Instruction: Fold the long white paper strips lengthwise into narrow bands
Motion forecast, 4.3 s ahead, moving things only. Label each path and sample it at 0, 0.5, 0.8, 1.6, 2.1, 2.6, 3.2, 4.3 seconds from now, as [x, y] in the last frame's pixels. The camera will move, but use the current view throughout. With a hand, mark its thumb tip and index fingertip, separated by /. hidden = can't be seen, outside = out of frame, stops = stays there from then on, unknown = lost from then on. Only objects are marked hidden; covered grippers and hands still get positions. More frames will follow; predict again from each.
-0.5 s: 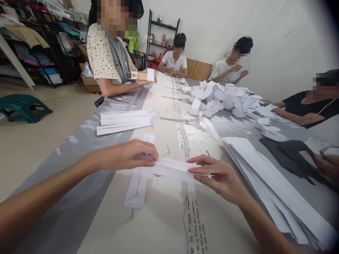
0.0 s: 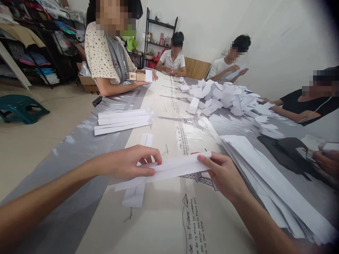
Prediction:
long white paper strip: [169, 168] [175, 161] [170, 167] [154, 199] [148, 205] [145, 206] [167, 198] [164, 163]
left hand: [156, 172]/[158, 168] [153, 162]/[147, 166] [162, 168]/[161, 165] [176, 187]/[166, 191] [178, 181]/[173, 191] [178, 180]/[169, 190] [173, 167]/[164, 182] [164, 152]/[160, 162]
right hand: [200, 157]/[194, 157] [211, 148]/[211, 141] [206, 149]/[203, 150] [191, 159]/[186, 164] [187, 162]/[179, 163] [185, 164]/[174, 173] [173, 180]/[163, 172] [173, 181]/[171, 190]

